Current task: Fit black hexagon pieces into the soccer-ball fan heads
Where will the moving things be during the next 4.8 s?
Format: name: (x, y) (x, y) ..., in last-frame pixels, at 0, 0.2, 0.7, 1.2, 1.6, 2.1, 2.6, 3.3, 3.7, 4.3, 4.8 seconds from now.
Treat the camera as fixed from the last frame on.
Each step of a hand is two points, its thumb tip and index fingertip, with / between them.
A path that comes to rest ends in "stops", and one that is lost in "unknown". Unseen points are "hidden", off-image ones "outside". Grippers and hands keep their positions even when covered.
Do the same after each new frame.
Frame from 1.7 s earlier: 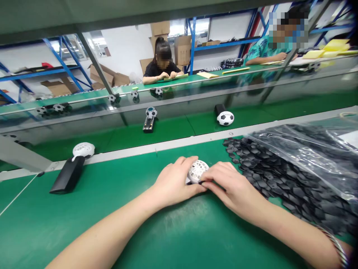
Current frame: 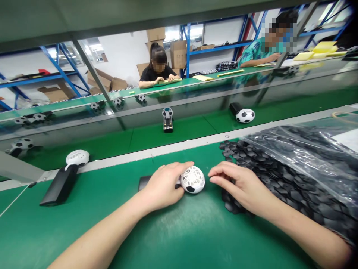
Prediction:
soccer-ball fan with black handle: (186, 180) (184, 178) (191, 182) (192, 182) (187, 181) (191, 181) (195, 178) (190, 172) (195, 177) (194, 176) (196, 178)
black hexagon piece: (190, 189) (180, 184) hidden hidden hidden hidden hidden hidden hidden hidden hidden
black hexagon piece: (210, 177) (210, 179) (202, 197) (200, 194) (188, 194) (185, 194) hidden hidden hidden hidden hidden
black hexagon piece: hidden hidden hidden hidden hidden hidden hidden (211, 157) (215, 170) (205, 191) (202, 193)
left hand: (182, 186)/(196, 166) (172, 179)/(195, 168) (209, 206)/(200, 169) (206, 205)/(201, 174) (193, 205)/(198, 172) (189, 202)/(200, 176) (195, 201)/(206, 176) (188, 190)/(198, 169) (194, 199)/(202, 170) (210, 197)/(202, 168) (205, 200)/(208, 175)
right hand: (212, 177)/(207, 179) (213, 180)/(207, 183) (203, 195)/(207, 201) (202, 194)/(201, 177) (226, 179)/(223, 178) (228, 173)/(225, 173) (223, 163)/(220, 163) (212, 158)/(210, 157) (214, 171)/(211, 171) (208, 190)/(204, 193) (205, 191)/(209, 195)

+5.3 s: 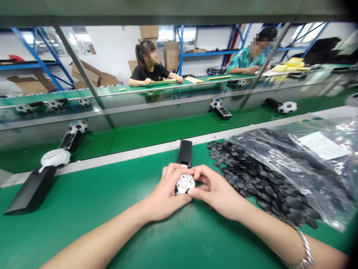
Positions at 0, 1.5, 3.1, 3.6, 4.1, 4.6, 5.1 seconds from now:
soccer-ball fan with black handle: (185, 178) (187, 179) (186, 179) (152, 128) (214, 118) stops
soccer-ball fan with black handle: (40, 179) (40, 179) (40, 179) (40, 179) (46, 172) (175, 167) (185, 180)
left hand: (189, 198)/(198, 176) (185, 199)/(188, 169) (192, 199)/(189, 174) (165, 139)/(160, 127) (72, 164)/(54, 151) (171, 180)/(171, 152) (185, 195)/(181, 162)
right hand: (190, 191)/(198, 181) (200, 185)/(198, 190) (191, 188)/(197, 194) unknown

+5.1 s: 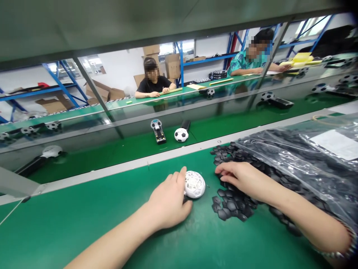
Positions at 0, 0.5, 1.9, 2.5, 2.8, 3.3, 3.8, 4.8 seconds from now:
soccer-ball fan with black handle: (190, 186) (186, 180) (187, 185) (185, 181) stops
black hexagon piece: (219, 176) (207, 180) (190, 194) (187, 190) (185, 189) (183, 189) (182, 189) hidden
black hexagon piece: hidden hidden hidden (208, 178) (208, 184) (206, 181) (200, 189) (189, 192)
left hand: (192, 202)/(186, 169) (183, 193)/(186, 163) (180, 192)/(193, 169) (179, 185)/(194, 168) (178, 183)/(195, 169) (189, 197)/(193, 166) (199, 201)/(192, 168) (197, 205)/(198, 172)
right hand: (223, 175)/(217, 175) (207, 179)/(206, 184) (222, 166)/(220, 168) (209, 178)/(203, 179) (210, 183)/(201, 183) (209, 180)/(202, 183) (204, 185)/(203, 191) (210, 169)/(207, 165)

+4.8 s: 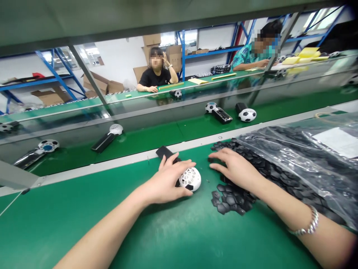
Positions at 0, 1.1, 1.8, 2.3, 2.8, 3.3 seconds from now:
soccer-ball fan with black handle: (185, 175) (191, 172) (194, 173) (192, 168) (197, 174) (196, 173)
black hexagon piece: hidden (199, 183) (195, 186) (183, 178) (185, 184) (184, 183)
black hexagon piece: hidden hidden hidden (219, 185) (204, 180) (202, 176)
left hand: (197, 200)/(198, 167) (188, 195)/(198, 164) (198, 193)/(203, 169) (193, 187)/(196, 164) (191, 193)/(201, 170) (194, 193)/(199, 170)
right hand: (210, 164)/(208, 161) (203, 181)/(201, 186) (198, 181)/(206, 183) (222, 188)/(221, 187) (209, 182)/(206, 185) (207, 178)/(204, 182)

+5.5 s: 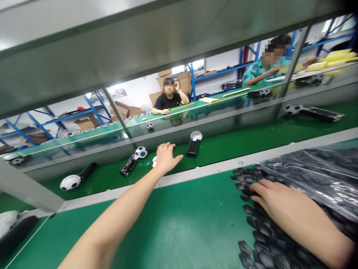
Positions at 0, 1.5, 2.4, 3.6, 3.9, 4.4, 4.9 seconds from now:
soccer-ball fan with black handle: (194, 143) (211, 212) (208, 210) (206, 207) (207, 210) (206, 209) (209, 211)
black hexagon piece: hidden (222, 224) (229, 231) hidden hidden hidden hidden
black hexagon piece: hidden hidden (238, 200) (230, 215) (219, 223) (215, 222) (216, 224)
left hand: (183, 156)/(177, 147) (221, 233)/(215, 193) (218, 231)/(212, 191) (207, 223)/(204, 187) (218, 232)/(208, 187) (218, 229)/(208, 189) (217, 231)/(210, 192)
right hand: (258, 197)/(255, 200) (227, 222)/(221, 228) (242, 204)/(240, 204) (231, 217)/(225, 218) (224, 223)/(221, 226) (218, 220)/(223, 223) (224, 213)/(228, 211)

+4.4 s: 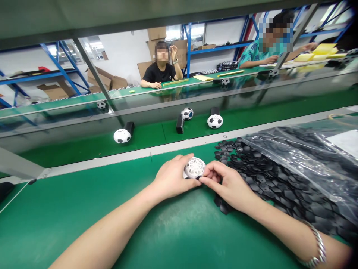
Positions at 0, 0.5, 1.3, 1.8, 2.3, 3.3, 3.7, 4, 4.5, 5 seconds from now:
black hexagon piece: (199, 178) (199, 180) (190, 179) (187, 177) (188, 178) hidden hidden hidden hidden hidden
black hexagon piece: hidden hidden (217, 165) (204, 180) (201, 177) (187, 180) (186, 178) hidden hidden hidden
black hexagon piece: hidden hidden hidden hidden hidden hidden (205, 180) (200, 181) (197, 181) (189, 179)
left hand: (200, 183)/(194, 155) (199, 184)/(196, 157) (180, 173)/(201, 158) (204, 190)/(200, 156) (204, 182)/(199, 159) (193, 190)/(205, 167) (197, 192)/(205, 168) (201, 189)/(207, 171) (202, 191)/(206, 171) (195, 186)/(198, 163)
right hand: (202, 177)/(205, 178) (207, 171)/(210, 170) (220, 166)/(217, 167) (207, 177)/(206, 181) (202, 176)/(206, 175) (221, 160)/(212, 158) (207, 179)/(206, 183) (202, 179)/(206, 182) (209, 162)/(212, 167) (224, 156)/(218, 156)

